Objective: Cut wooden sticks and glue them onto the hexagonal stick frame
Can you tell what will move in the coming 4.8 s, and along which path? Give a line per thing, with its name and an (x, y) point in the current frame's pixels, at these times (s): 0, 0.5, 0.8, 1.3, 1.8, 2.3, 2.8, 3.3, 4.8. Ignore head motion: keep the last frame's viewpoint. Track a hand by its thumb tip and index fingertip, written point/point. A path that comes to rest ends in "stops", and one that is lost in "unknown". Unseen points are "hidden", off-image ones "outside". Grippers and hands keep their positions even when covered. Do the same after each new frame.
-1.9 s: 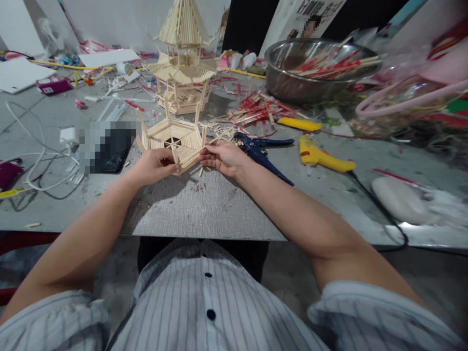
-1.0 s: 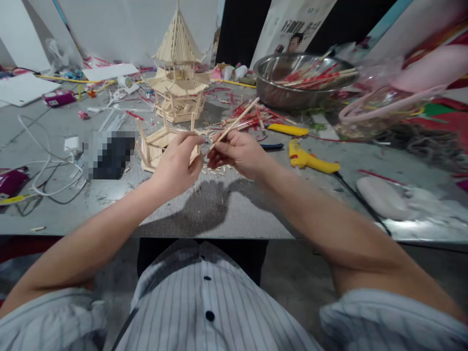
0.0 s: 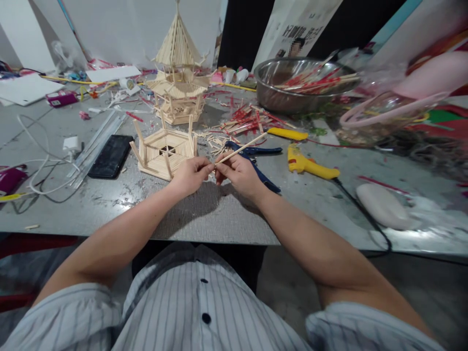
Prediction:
long wooden stick: (241, 149) (242, 149) (242, 148) (244, 149) (240, 146) (232, 140) (226, 126) (235, 132) (218, 109)
dark blue cutting pliers: (250, 156) (250, 156) (250, 156) (250, 156) (250, 156) (250, 156) (248, 155) (294, 98) (235, 145)
left hand: (213, 167)/(208, 177) (215, 167)/(209, 179) (214, 167)/(206, 180) (215, 167)/(209, 178) (216, 165)/(212, 177) (211, 161)/(211, 171) (206, 153)/(205, 164) (211, 157)/(207, 168) (196, 144)/(196, 154)
right hand: (212, 165)/(216, 165) (214, 166)/(217, 165) (214, 165)/(217, 166) (214, 166)/(218, 165) (214, 165)/(217, 165) (232, 145)/(235, 147) (243, 167)/(254, 161) (285, 117)/(280, 122) (235, 161)/(232, 132)

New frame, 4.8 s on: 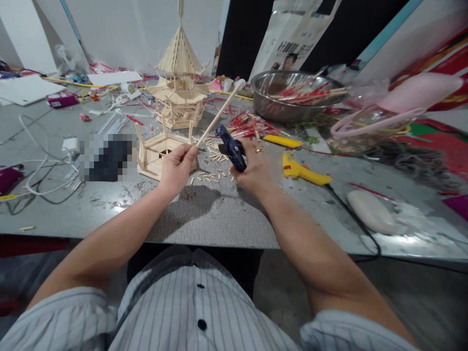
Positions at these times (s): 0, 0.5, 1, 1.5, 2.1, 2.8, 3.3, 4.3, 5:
long wooden stick: (218, 116) (237, 135) (239, 139) (239, 139) (239, 138) (238, 137) (241, 140) (238, 138) (240, 136)
dark blue cutting pliers: (233, 150) (220, 161) (217, 163) stops
left hand: (196, 148)/(196, 157) (203, 160)/(206, 163) (201, 163)/(204, 167) (201, 164)/(197, 175) (202, 163)/(197, 174) (203, 162)/(199, 172) (203, 165)/(207, 166) (211, 163)/(202, 170) (212, 163)/(203, 167)
right hand: (233, 165)/(231, 137) (224, 175)/(219, 149) (223, 178)/(217, 155) (221, 180)/(217, 159) (223, 179)/(218, 160) (222, 178)/(220, 167) (222, 177)/(217, 158) (223, 178)/(215, 160) (224, 180)/(219, 165)

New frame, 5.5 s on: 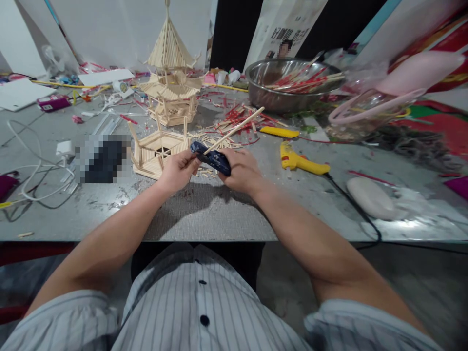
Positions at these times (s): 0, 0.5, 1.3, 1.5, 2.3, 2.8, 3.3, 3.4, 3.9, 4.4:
long wooden stick: (234, 131) (235, 134) (230, 122) (227, 119) (227, 142) (225, 147) (234, 161) (234, 162) (232, 164) (234, 174)
dark blue cutting pliers: (214, 160) (215, 162) (214, 155) (211, 153) (237, 147) (239, 151) stops
left hand: (206, 159)/(197, 168) (209, 162)/(200, 174) (200, 157)/(199, 165) (198, 154)/(195, 163) (208, 162)/(207, 170) (202, 165)/(199, 174) (205, 169)/(202, 176) (205, 170)/(202, 176) (204, 167)/(202, 177) (210, 180)/(205, 187)
right hand: (220, 173)/(213, 157) (220, 175)/(213, 158) (220, 170)/(213, 145) (219, 170)/(213, 140) (226, 155)/(248, 142) (220, 158)/(217, 156) (210, 167)/(214, 169) (210, 168)/(215, 170) (210, 165)/(217, 171) (211, 178)/(216, 183)

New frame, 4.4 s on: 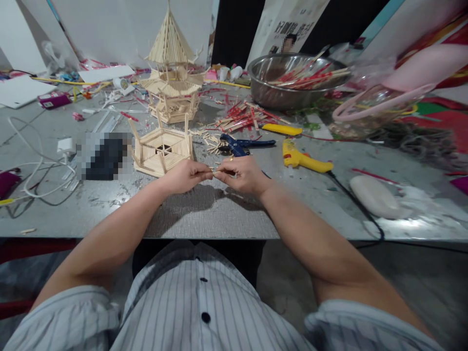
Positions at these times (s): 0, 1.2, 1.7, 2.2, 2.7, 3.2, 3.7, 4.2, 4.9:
medium wooden stick segment: (205, 172) (199, 164) (212, 164) (203, 158) (183, 162) (186, 162) (185, 164) stops
left hand: (211, 177)/(206, 184) (208, 156)/(200, 155) (213, 165)/(210, 178) (145, 106)/(149, 122) (173, 150)/(170, 159) (182, 157)/(177, 168) (178, 162)/(185, 165) (181, 164)/(182, 165) (186, 168)/(186, 165)
right hand: (213, 175)/(218, 181) (215, 161)/(210, 157) (217, 158)/(217, 161) (214, 151)/(219, 154) (193, 155)/(195, 156) (196, 153)/(196, 155) (197, 156)/(198, 156) (195, 155)/(195, 157) (190, 158)/(190, 162)

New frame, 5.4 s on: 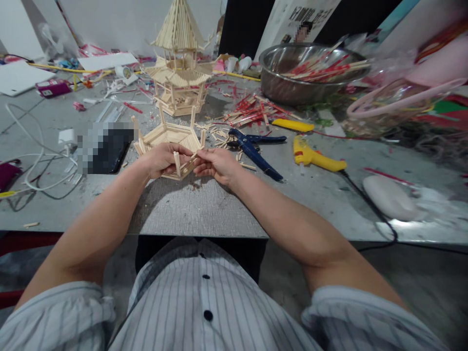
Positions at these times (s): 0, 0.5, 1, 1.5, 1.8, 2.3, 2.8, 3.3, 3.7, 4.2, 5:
medium wooden stick segment: (189, 161) (188, 161) (188, 161) (189, 161) (189, 161) (193, 160) (223, 181) stops
left hand: (192, 160)/(190, 157) (195, 159)/(187, 162) (196, 160)/(185, 164) (195, 160)/(184, 165) (195, 160)/(183, 164) (195, 159)/(183, 164) (184, 151)/(182, 155) (187, 154)/(184, 157) (182, 164)/(184, 160) (186, 175)/(187, 170) (183, 172)/(183, 167)
right hand: (197, 153)/(196, 158) (197, 153)/(195, 156) (196, 153)/(195, 156) (196, 154)/(195, 157) (196, 154)/(195, 157) (199, 149)/(198, 155) (217, 177)/(226, 182) (211, 160)/(208, 159) (210, 160)/(207, 163) (212, 158)/(209, 159) (206, 161)/(204, 163)

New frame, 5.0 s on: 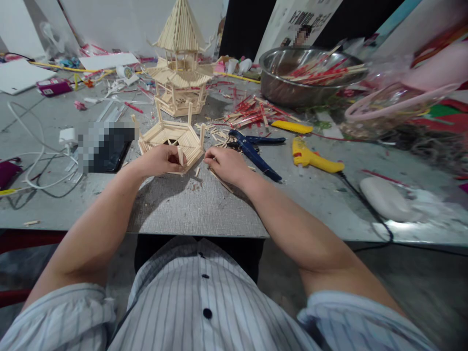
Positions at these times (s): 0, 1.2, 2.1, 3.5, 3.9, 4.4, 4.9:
tiny wooden stick piece: (205, 163) (190, 164) (191, 163) (191, 163) (194, 163) stops
right hand: (206, 161)/(204, 163) (192, 167)/(189, 167) (195, 168)/(192, 167) (191, 167)/(193, 166) (196, 168)/(195, 165) stops

